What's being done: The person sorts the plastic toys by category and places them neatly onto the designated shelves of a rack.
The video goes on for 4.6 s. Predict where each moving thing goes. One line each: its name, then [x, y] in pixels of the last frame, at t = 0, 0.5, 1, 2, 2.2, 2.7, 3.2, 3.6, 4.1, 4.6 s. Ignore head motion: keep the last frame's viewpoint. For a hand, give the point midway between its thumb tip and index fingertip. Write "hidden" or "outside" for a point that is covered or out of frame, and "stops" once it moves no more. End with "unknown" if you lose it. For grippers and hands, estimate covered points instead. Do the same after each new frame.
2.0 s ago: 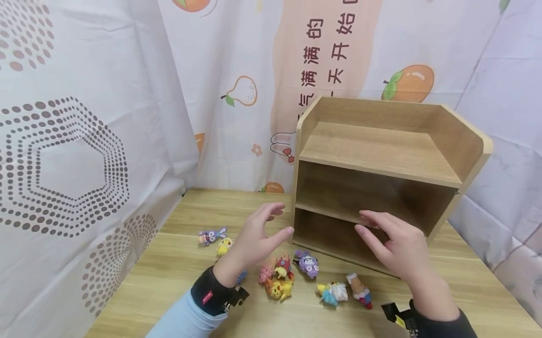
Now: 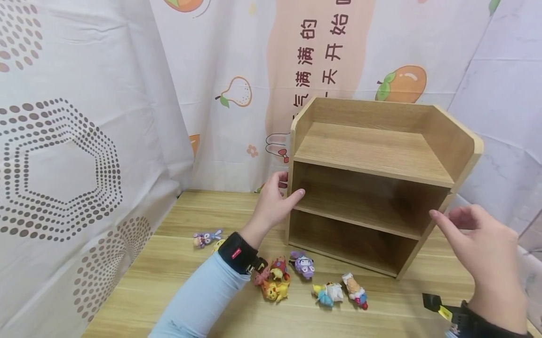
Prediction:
wooden three-tier shelf rack: [370, 181] [370, 181] [370, 181] [367, 180] [361, 180] [349, 180] [340, 178] [332, 178] [322, 177] [312, 176]
left hand: [301, 183] [302, 177] [301, 176] [298, 180] [293, 180] [283, 180] [277, 182] [271, 178] [261, 180] [254, 183]
right hand: [452, 217] [442, 206] [436, 216] [436, 220] [429, 219] [411, 212] [405, 211] [395, 209] [385, 203] [375, 200]

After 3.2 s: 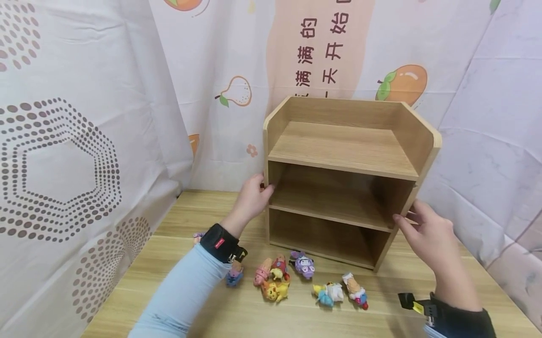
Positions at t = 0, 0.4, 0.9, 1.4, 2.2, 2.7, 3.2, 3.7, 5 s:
wooden three-tier shelf rack: [340, 178] [332, 178] [322, 177] [313, 176] [304, 174] [301, 172] stops
left hand: [277, 182] [270, 178] [261, 180] [254, 183] [246, 183] [244, 181] [244, 181] [243, 180] [238, 185]
right hand: [405, 211] [395, 209] [385, 203] [376, 200] [365, 195] [362, 192] [361, 190] [362, 190] [363, 197]

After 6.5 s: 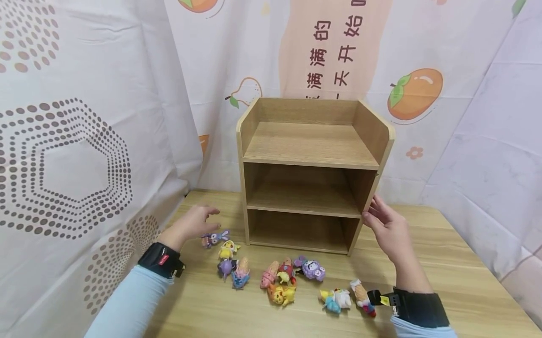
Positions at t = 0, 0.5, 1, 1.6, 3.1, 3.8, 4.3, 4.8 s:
purple long-eared rabbit figurine: [214, 238] [214, 238] [218, 238] [218, 239] [228, 233] [235, 238] [239, 243] [249, 244]
left hand: [222, 220] [220, 234] [217, 244] [217, 243] [234, 235] [239, 238] [243, 242] [254, 242]

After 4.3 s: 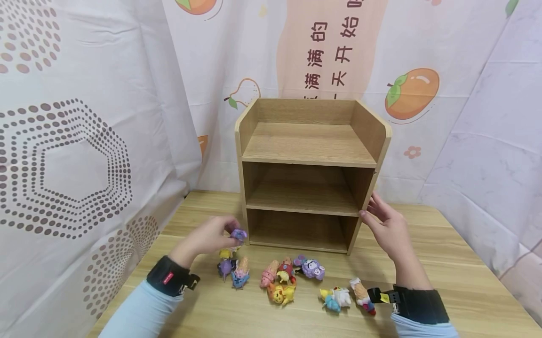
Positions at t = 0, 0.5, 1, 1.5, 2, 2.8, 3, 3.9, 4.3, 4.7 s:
purple long-eared rabbit figurine: [238, 235] [247, 236] [258, 236] [265, 235] [266, 233] [272, 229] [273, 228] hidden hidden hidden
left hand: [243, 241] [253, 241] [265, 240] [273, 237] [271, 237] [274, 231] [274, 231] [278, 221] [280, 217] [282, 225]

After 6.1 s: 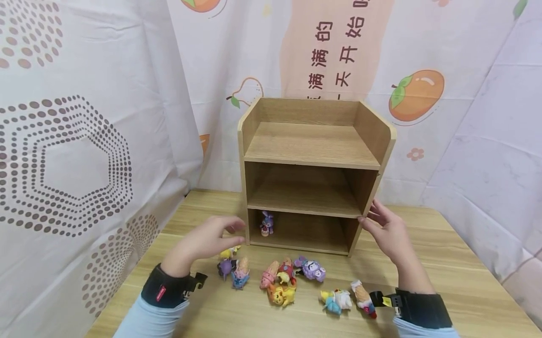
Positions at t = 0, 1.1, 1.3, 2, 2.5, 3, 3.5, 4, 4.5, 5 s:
purple figurine with black and white tip: [225, 267] [225, 267] [225, 267] [225, 267] [225, 267] [232, 265] [233, 264] [232, 258] [230, 248] [235, 239]
left hand: [248, 236] [232, 253] [231, 257] [231, 266] [230, 269] [229, 270] [229, 270] [232, 265] [235, 254] [243, 244]

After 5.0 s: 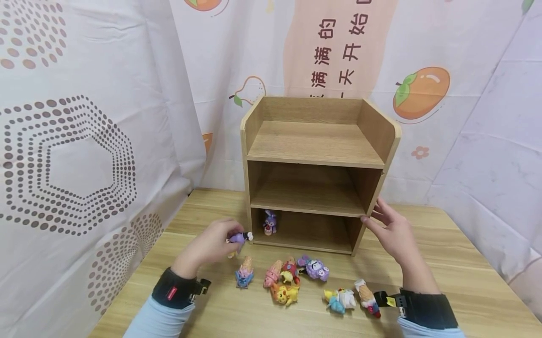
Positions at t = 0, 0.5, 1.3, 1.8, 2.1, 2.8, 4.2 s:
purple figurine with black and white tip: [238, 238] [241, 234] [252, 236] [260, 237] [269, 236] [283, 231] [298, 238]
left hand: [246, 243] [247, 238] [259, 239] [267, 241] [276, 241] [289, 233] [304, 238]

